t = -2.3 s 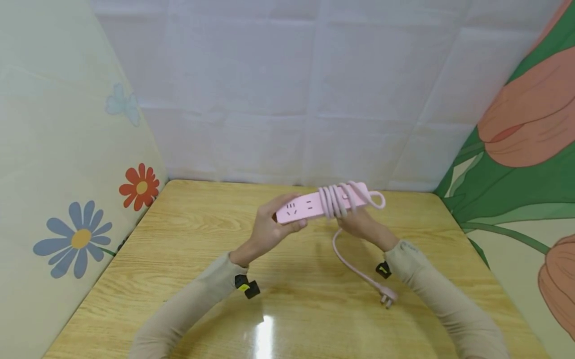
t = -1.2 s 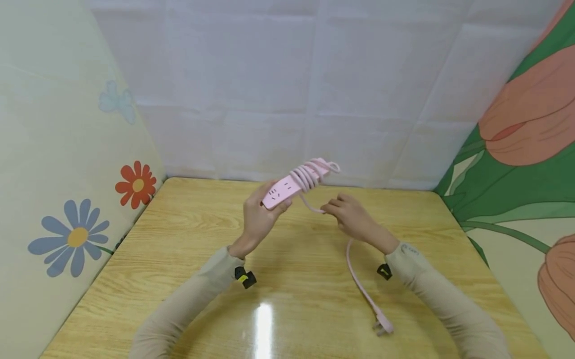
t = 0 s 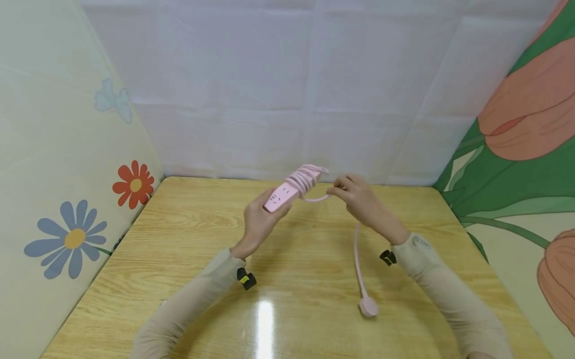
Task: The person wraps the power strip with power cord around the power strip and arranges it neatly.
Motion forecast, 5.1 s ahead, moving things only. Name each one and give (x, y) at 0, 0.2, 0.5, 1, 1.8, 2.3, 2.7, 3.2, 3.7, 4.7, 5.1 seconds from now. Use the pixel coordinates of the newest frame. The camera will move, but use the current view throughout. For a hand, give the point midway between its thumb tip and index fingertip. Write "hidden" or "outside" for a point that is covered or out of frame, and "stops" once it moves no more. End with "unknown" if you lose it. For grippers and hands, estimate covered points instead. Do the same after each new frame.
pink power strip with cord: (295, 186) (296, 184) (296, 184) (299, 192) (310, 216) (312, 232) (319, 237) (326, 240) (322, 223) (312, 204) (303, 195)
left hand: (286, 198) (287, 197) (287, 197) (292, 203) (302, 224) (302, 236) (304, 240) (310, 241) (306, 227) (295, 211) (288, 204)
right hand: (340, 190) (338, 185) (340, 181) (339, 180) (330, 183) (333, 193) (328, 193) (323, 204) (317, 201) (335, 208) (325, 213)

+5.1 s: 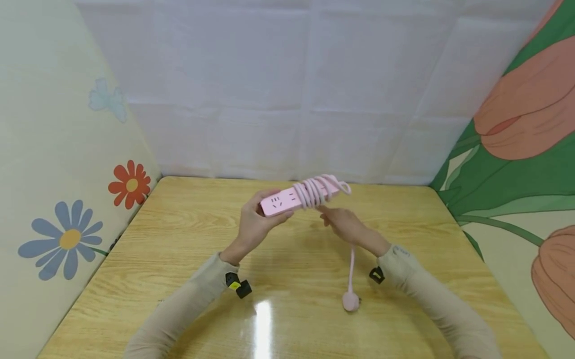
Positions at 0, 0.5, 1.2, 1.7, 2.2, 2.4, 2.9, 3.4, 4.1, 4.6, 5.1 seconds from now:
pink power strip with cord: (301, 195) (290, 193) (287, 194) (284, 195) (284, 198) (284, 199) (285, 204) (292, 215) (306, 228) (314, 242) (314, 247)
left hand: (286, 204) (277, 202) (276, 202) (273, 202) (274, 204) (275, 205) (278, 209) (284, 220) (294, 235) (300, 246) (300, 251)
right hand: (322, 213) (322, 221) (324, 219) (321, 225) (320, 228) (317, 233) (316, 228) (321, 218) (325, 217) (321, 220) (319, 217)

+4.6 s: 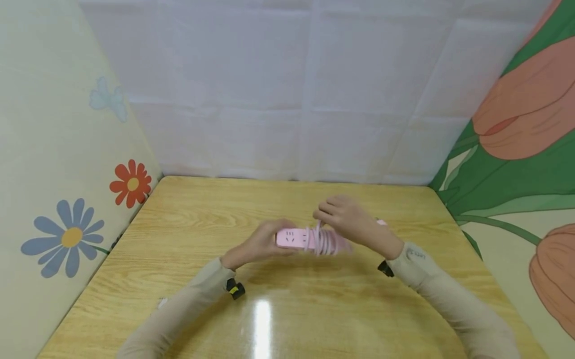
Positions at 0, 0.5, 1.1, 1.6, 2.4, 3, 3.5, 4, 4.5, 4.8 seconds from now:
pink power strip with cord: (313, 240) (312, 246) (316, 253) (319, 245) (315, 227) (312, 221) (308, 210) (302, 200) (294, 196) (290, 198)
left hand: (298, 244) (298, 249) (302, 254) (302, 247) (298, 229) (295, 224) (291, 216) (284, 207) (279, 205) (276, 206)

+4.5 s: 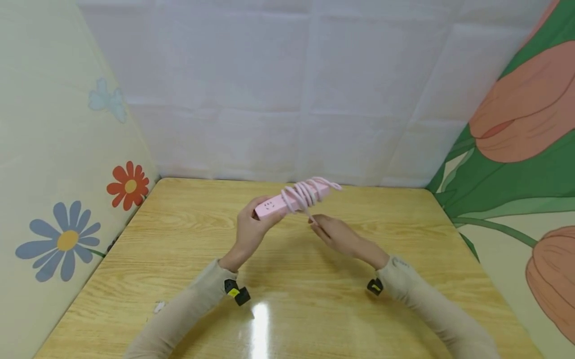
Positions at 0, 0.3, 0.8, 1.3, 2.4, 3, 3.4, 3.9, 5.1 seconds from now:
pink power strip with cord: (294, 198) (290, 200) (287, 201) (280, 202) (299, 226) (302, 231) (297, 228) (296, 228) (299, 240)
left hand: (279, 207) (276, 208) (275, 209) (269, 209) (289, 231) (290, 232) (286, 225) (285, 224) (286, 243)
right hand: (313, 226) (313, 228) (313, 228) (318, 232) (324, 213) (324, 213) (312, 223) (312, 231) (313, 239)

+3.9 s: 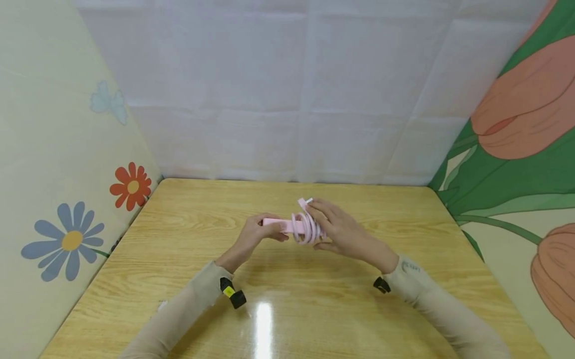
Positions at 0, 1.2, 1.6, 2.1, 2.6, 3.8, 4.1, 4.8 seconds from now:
pink power strip with cord: (297, 227) (300, 239) (301, 233) (299, 226) stops
left hand: (286, 223) (288, 242) (289, 237) (287, 228) stops
right hand: (313, 229) (314, 238) (312, 231) (313, 218) (319, 216) (324, 214) (323, 220) (338, 247)

